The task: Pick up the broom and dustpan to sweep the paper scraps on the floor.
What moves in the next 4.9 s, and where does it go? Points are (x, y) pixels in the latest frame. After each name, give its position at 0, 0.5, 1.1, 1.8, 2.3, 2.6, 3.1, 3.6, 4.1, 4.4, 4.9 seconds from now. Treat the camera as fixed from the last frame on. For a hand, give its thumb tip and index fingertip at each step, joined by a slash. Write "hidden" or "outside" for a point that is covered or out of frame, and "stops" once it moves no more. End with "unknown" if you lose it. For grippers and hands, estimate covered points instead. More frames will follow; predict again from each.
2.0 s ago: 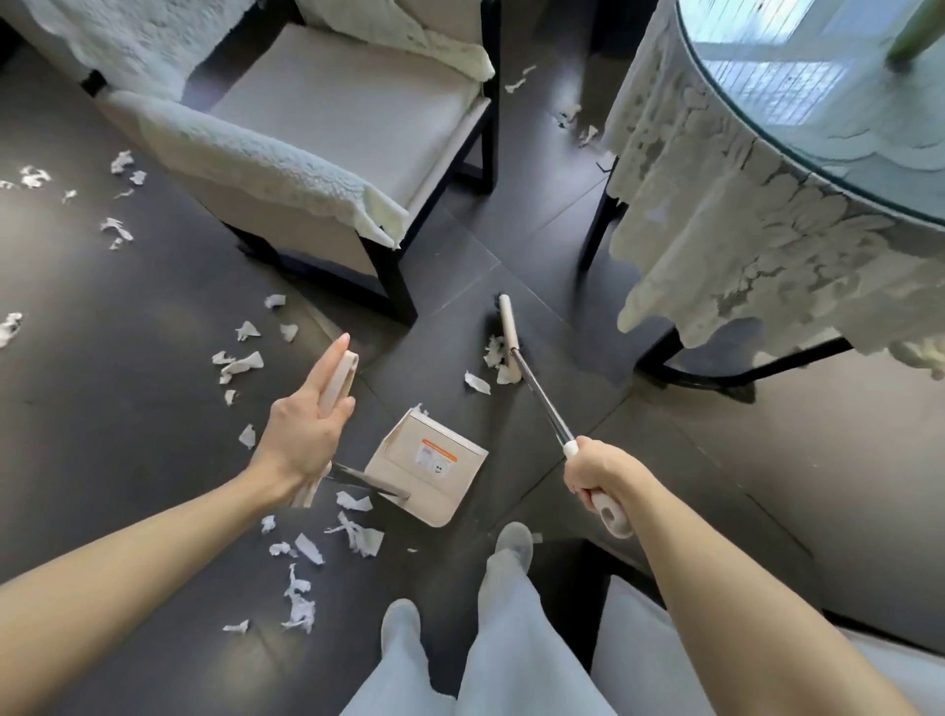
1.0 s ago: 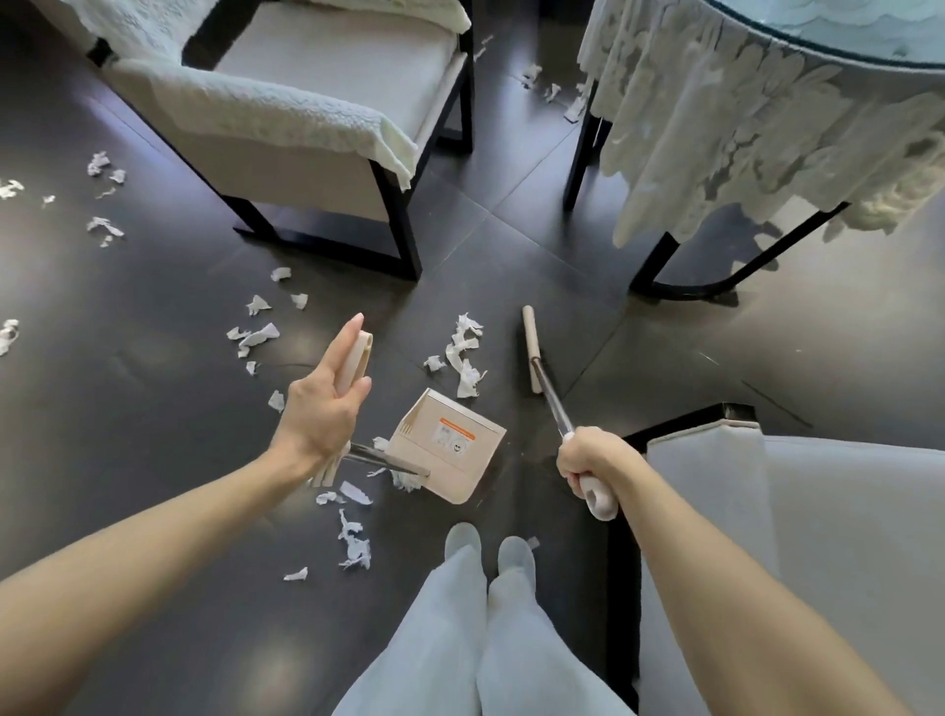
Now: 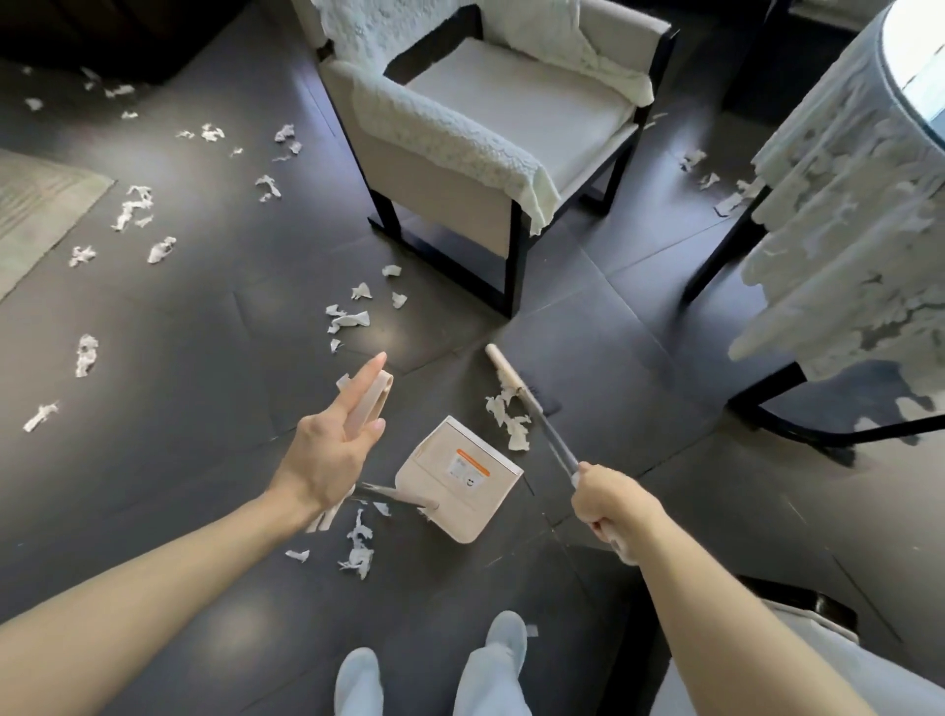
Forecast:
beige broom with metal handle: (549, 431) (366, 571) outside outside outside (100, 676) outside outside outside outside (187, 352)
beige long-handled dustpan: (449, 480) (179, 643) outside outside outside outside outside outside outside outside (101, 437)
pile of white paper scraps: (508, 416) (244, 564) outside outside outside outside outside outside outside outside (104, 431)
left hand: (378, 419)/(387, 353) (124, 560)/(126, 489) outside outside outside outside outside outside outside outside (48, 379)/(34, 322)
right hand: (602, 504)/(581, 475) (392, 704)/(406, 613) outside outside outside outside outside outside outside outside/(20, 659) (211, 411)/(219, 397)

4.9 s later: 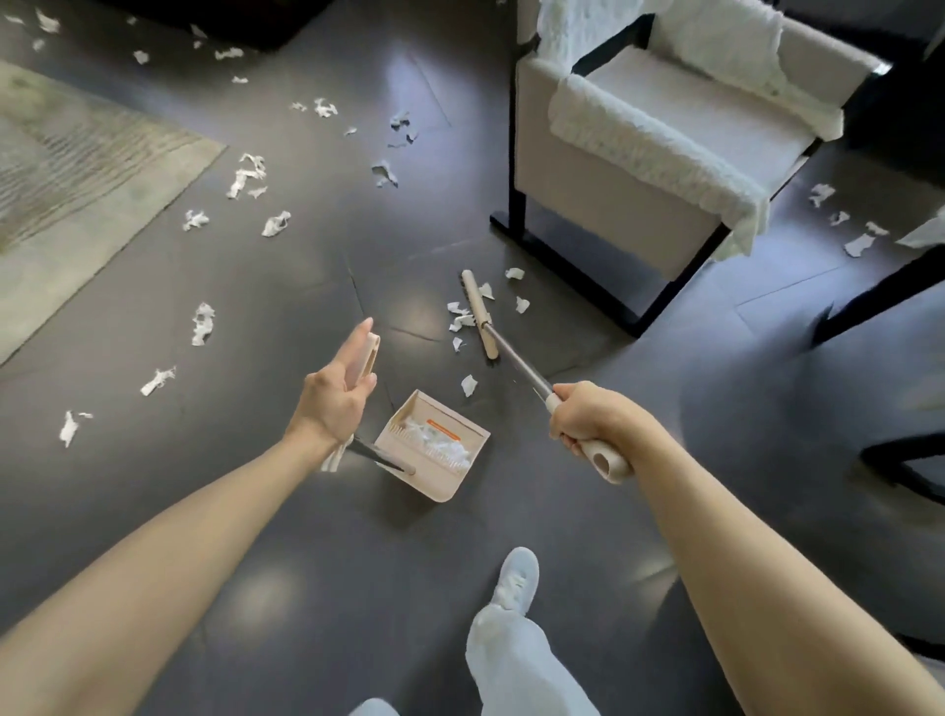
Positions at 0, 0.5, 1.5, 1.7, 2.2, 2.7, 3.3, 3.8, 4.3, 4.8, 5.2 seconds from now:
beige broom with metal handle: (526, 369) (493, 376) (539, 226) (525, 231) (501, 222) (450, 119) outside outside outside outside outside
beige long-handled dustpan: (424, 447) (443, 395) (445, 252) (446, 248) (413, 249) (386, 138) outside outside outside outside outside
pile of white paper scraps: (437, 443) (465, 388) (456, 241) (457, 236) (421, 231) (394, 127) outside outside outside outside outside
small cluster of white paper scraps: (467, 317) (467, 317) (467, 317) (472, 312) (434, 325) (413, 245) (412, 115) (435, 51) (527, 10) (630, 18) (696, 46)
left hand: (368, 379)/(372, 320) (382, 317)/(378, 267) (393, 207)/(390, 159) (406, 188)/(405, 147) (368, 190)/(365, 141) (331, 74)/(320, 22) outside outside outside outside outside
right hand: (568, 438)/(551, 420) (555, 422)/(532, 416) (580, 253)/(567, 258) (576, 262)/(557, 265) (555, 255)/(531, 248) (470, 173)/(469, 169) outside outside outside outside outside

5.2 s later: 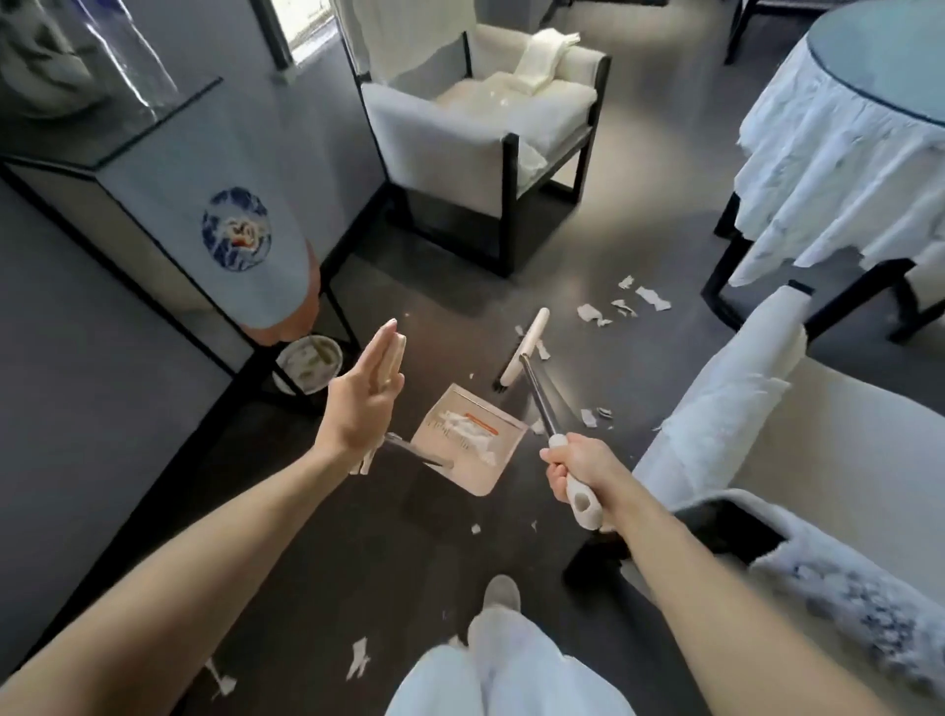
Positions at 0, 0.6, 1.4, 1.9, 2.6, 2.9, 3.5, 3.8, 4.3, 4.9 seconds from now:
beige broom with metal handle: (542, 403) (613, 224) (668, 189) (595, 250) (611, 315) (575, 378) (594, 379) (593, 408) (537, 327) (544, 248)
beige long-handled dustpan: (461, 441) (527, 198) (593, 145) (519, 199) (483, 281) (461, 321) (448, 337) (460, 340) (439, 327) (449, 259)
pile of white paper scraps: (468, 433) (534, 193) (598, 142) (526, 195) (490, 275) (467, 315) (456, 332) (469, 336) (446, 321) (451, 252)
small cluster of white paper scraps: (462, 427) (531, 153) (603, 118) (527, 169) (488, 254) (464, 298) (452, 313) (463, 316) (439, 299) (447, 244)
bunch of torn white paper scraps: (622, 306) (622, 306) (625, 269) (565, 274) (502, 317) (502, 317) (502, 317) (502, 317) (490, 304) (503, 282)
left hand: (397, 383)/(391, 325) (505, 150)/(515, 113) (561, 122)/(579, 86) (486, 171)/(500, 130) (436, 238)/(442, 198) (411, 275)/(412, 232) (414, 293)/(421, 249) (422, 294)/(432, 251) (396, 277)/(401, 232) (398, 247)/(387, 204)
right hand: (543, 458)/(548, 451) (604, 253)/(614, 260) (670, 210)/(676, 215) (607, 278)/(612, 270) (621, 368)/(609, 363) (567, 423)/(567, 420) (589, 438)/(586, 423) (576, 459)/(580, 446) (541, 359)/(538, 353) (574, 277)/(568, 279)

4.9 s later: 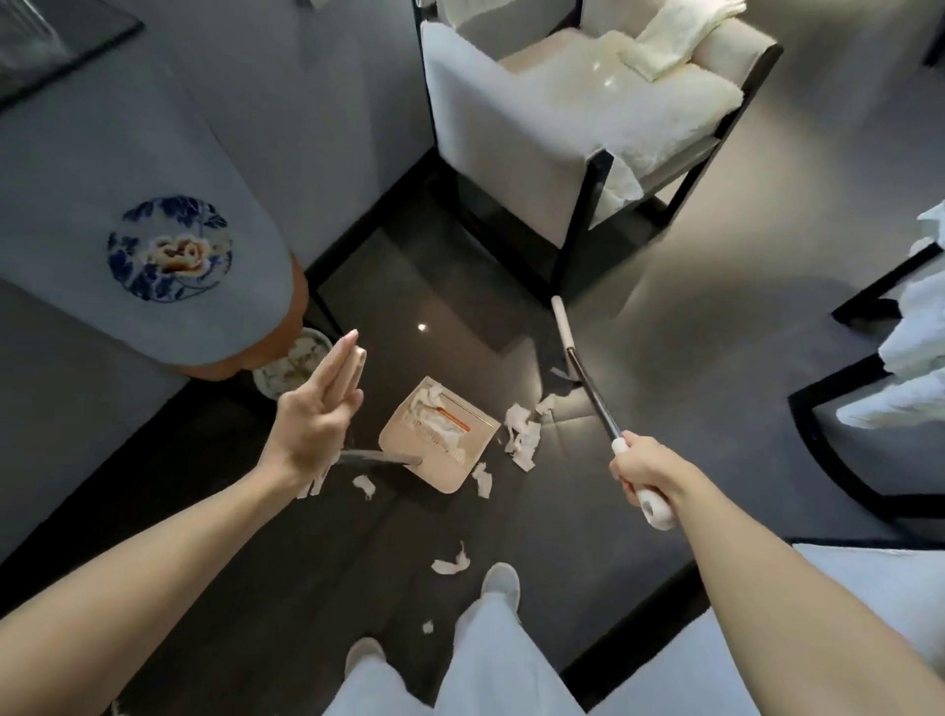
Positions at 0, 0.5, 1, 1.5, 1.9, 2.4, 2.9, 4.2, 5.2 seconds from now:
beige broom with metal handle: (596, 402) (518, 486) (496, 394) (446, 566) outside (323, 705) outside outside outside
beige long-handled dustpan: (431, 437) (369, 511) (325, 483) (230, 610) outside outside outside outside outside
pile of white paper scraps: (439, 424) (380, 496) (332, 467) (240, 589) outside outside outside outside outside
small cluster of white paper scraps: (433, 416) (372, 487) (323, 460) (230, 583) outside outside outside outside outside
bunch of torn white paper scraps: (521, 434) (464, 511) (436, 496) (385, 575) outside outside outside outside outside
left hand: (356, 397)/(349, 330) (297, 442)/(289, 372) (230, 427)/(199, 359) (109, 561)/(66, 491) outside outside outside unknown
right hand: (628, 475)/(618, 464) (562, 556)/(544, 520) (541, 452)/(524, 448) (468, 674)/(477, 617) outside outside outside outside outside

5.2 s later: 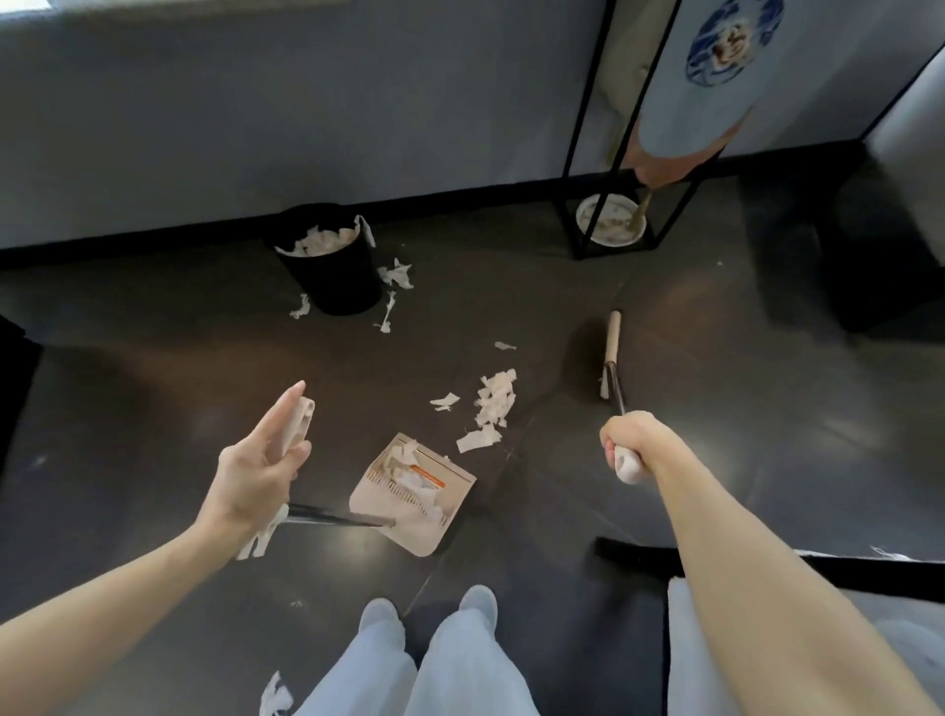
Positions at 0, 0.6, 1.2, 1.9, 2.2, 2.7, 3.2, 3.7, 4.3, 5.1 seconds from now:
beige broom with metal handle: (616, 388) (532, 381) (495, 447) (385, 458) (388, 389) (314, 492) outside outside outside hidden
beige long-handled dustpan: (405, 496) (375, 497) (363, 485) (258, 501) (258, 467) (225, 515) outside outside outside hidden
pile of white paper scraps: (415, 483) (386, 483) (374, 471) (268, 481) (267, 450) (227, 493) outside outside outside hidden
small cluster of white paper scraps: (408, 477) (378, 476) (366, 463) (260, 476) (260, 444) (220, 488) outside outside outside hidden
bunch of torn white paper scraps: (492, 406) (492, 406) (452, 410) (320, 474) (314, 453) (284, 479) (200, 631) outside outside outside
left hand: (304, 444)/(303, 383) (289, 456)/(284, 392) (314, 432)/(308, 369) (204, 422)/(185, 363) (205, 402)/(187, 346) (163, 441)/(138, 382) outside outside unknown
right hand: (609, 445)/(602, 446) (559, 426)/(549, 419) (532, 540)/(529, 482) (447, 539)/(440, 471) (428, 453)/(426, 408) (356, 559)/(360, 506) outside outside outside unknown

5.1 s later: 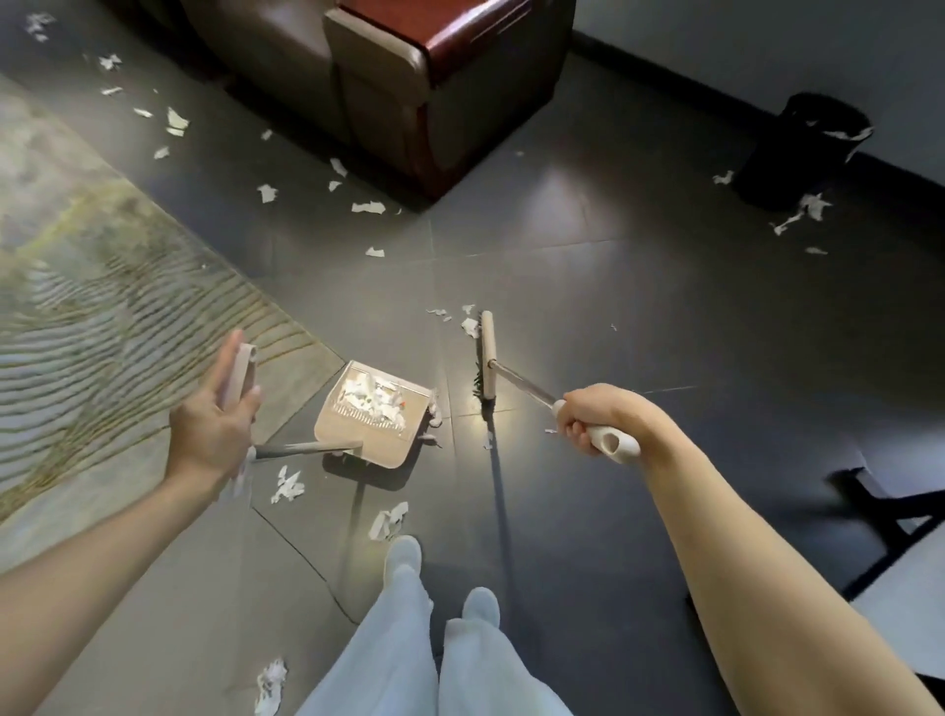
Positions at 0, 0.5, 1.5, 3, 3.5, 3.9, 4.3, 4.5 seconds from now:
beige broom with metal handle: (527, 387) (522, 313) (669, 292) (516, 459) (425, 479) (459, 381) (435, 292) (405, 310)
beige long-handled dustpan: (366, 418) (381, 349) (536, 252) (320, 369) (330, 396) (305, 376) (291, 362) (269, 388)
pile of white paper scraps: (374, 400) (388, 333) (546, 237) (331, 354) (343, 381) (316, 361) (300, 345) (277, 369)
small cluster of white paper scraps: (366, 396) (381, 329) (541, 233) (325, 348) (338, 375) (310, 356) (292, 341) (269, 367)
bunch of torn white paper scraps: (378, 402) (392, 335) (549, 239) (334, 356) (346, 384) (320, 363) (304, 345) (282, 369)
left hand: (262, 385)/(243, 326) (278, 315)/(258, 258) (451, 217)/(455, 159) (251, 308)/(241, 256) (249, 316)/(238, 265) (215, 321)/(198, 265) (169, 341)/(140, 284) (130, 381)/(94, 326)
right hand: (567, 427)/(559, 419) (537, 365)/(530, 361) (681, 347)/(675, 344) (512, 548)/(508, 535) (415, 575)/(426, 534) (480, 452)/(473, 423) (458, 329)/(456, 331) (441, 345)/(442, 345)

